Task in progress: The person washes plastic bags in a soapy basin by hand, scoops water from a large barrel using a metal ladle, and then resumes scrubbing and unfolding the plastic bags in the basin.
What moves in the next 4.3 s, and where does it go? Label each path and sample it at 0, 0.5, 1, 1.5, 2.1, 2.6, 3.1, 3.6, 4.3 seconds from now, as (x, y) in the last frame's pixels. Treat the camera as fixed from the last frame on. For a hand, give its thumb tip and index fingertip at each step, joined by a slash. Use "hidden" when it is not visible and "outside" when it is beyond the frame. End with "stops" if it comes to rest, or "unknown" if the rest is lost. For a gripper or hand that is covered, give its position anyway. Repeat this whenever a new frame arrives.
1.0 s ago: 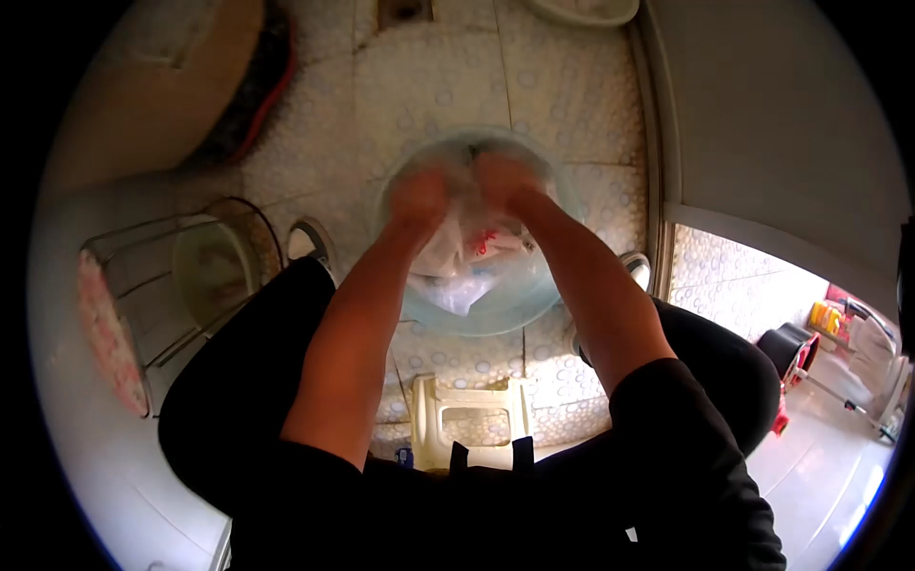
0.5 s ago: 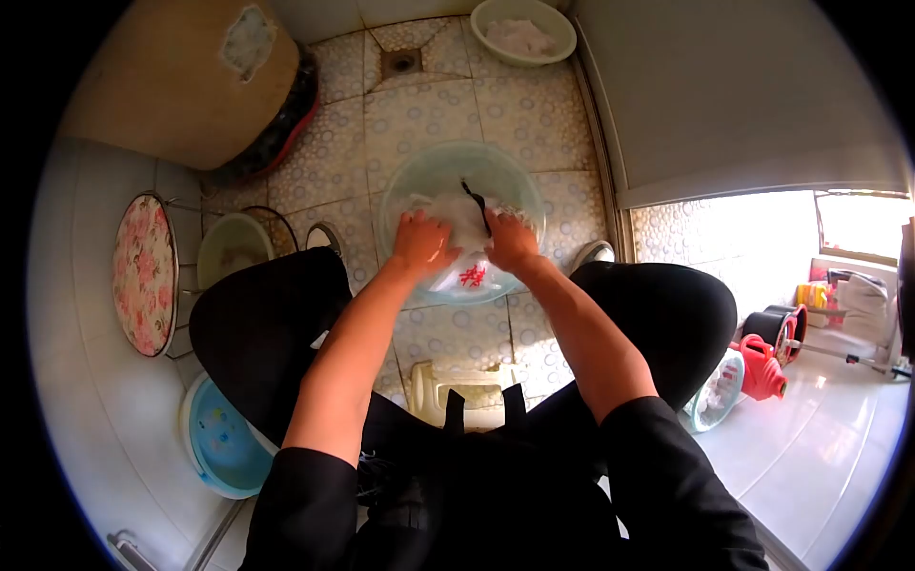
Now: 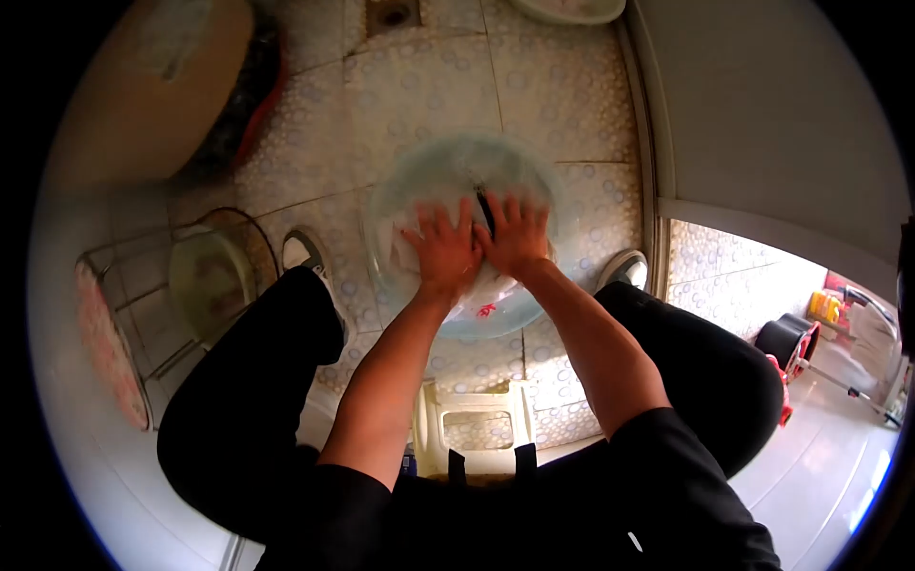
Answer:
white plastic bag with red print: (455, 268) (454, 271) (453, 275) (436, 241) (454, 250) (459, 264) (453, 231) (451, 242) (447, 253)
plastic bag with green patch and black handles: (489, 221) (494, 246) (500, 278) (496, 257) (504, 265) (510, 275) (503, 261) (499, 255) (497, 316)
left hand: (474, 236)/(465, 199) (457, 209)/(449, 182) (472, 259)/(454, 229) (470, 261)/(464, 237) (455, 205)/(440, 188) (458, 249)/(440, 215) (473, 297)/(462, 263) (449, 227)/(440, 204) (481, 306)/(464, 268)
right hand: (480, 222)/(492, 187) (469, 190)/(482, 173) (493, 252)/(509, 235) (479, 251)/(496, 226) (473, 194)/(481, 175) (483, 246)/(497, 212) (480, 295)/(486, 238) (478, 220)/(480, 212) (495, 303)/(499, 252)

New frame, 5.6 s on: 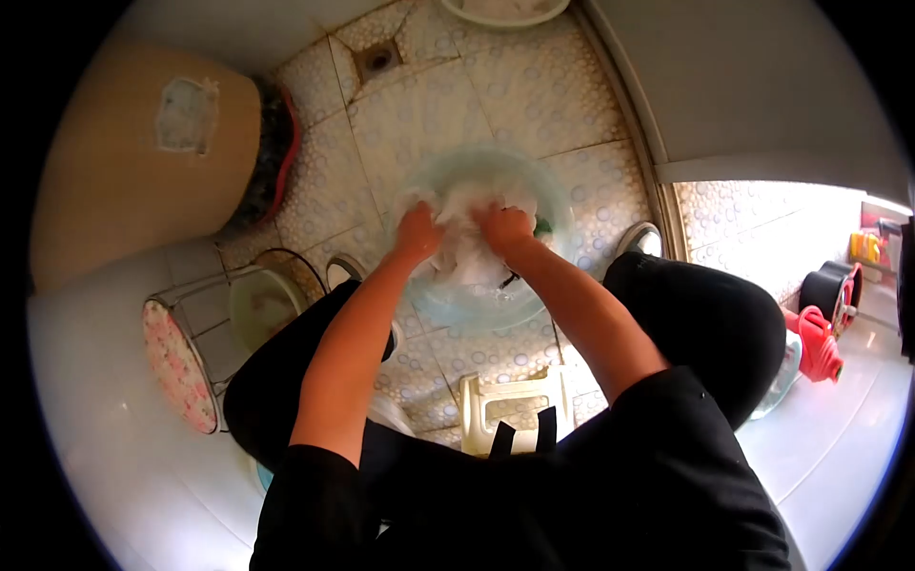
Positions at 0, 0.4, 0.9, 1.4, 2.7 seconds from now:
white plastic bag with red print: (460, 236) (468, 245) (412, 272) (453, 251) (625, 234)
plastic bag with green patch and black handles: (523, 250) (521, 282) stops
left hand: (447, 220)/(429, 201) (428, 217)/(404, 195) (337, 158)/(345, 161) (364, 222)/(334, 154) (472, 267)/(424, 228)
right hand: (488, 220)/(486, 209) (537, 237)/(538, 224) (478, 218)/(462, 195) (506, 90)/(452, 55) (691, 10)/outside

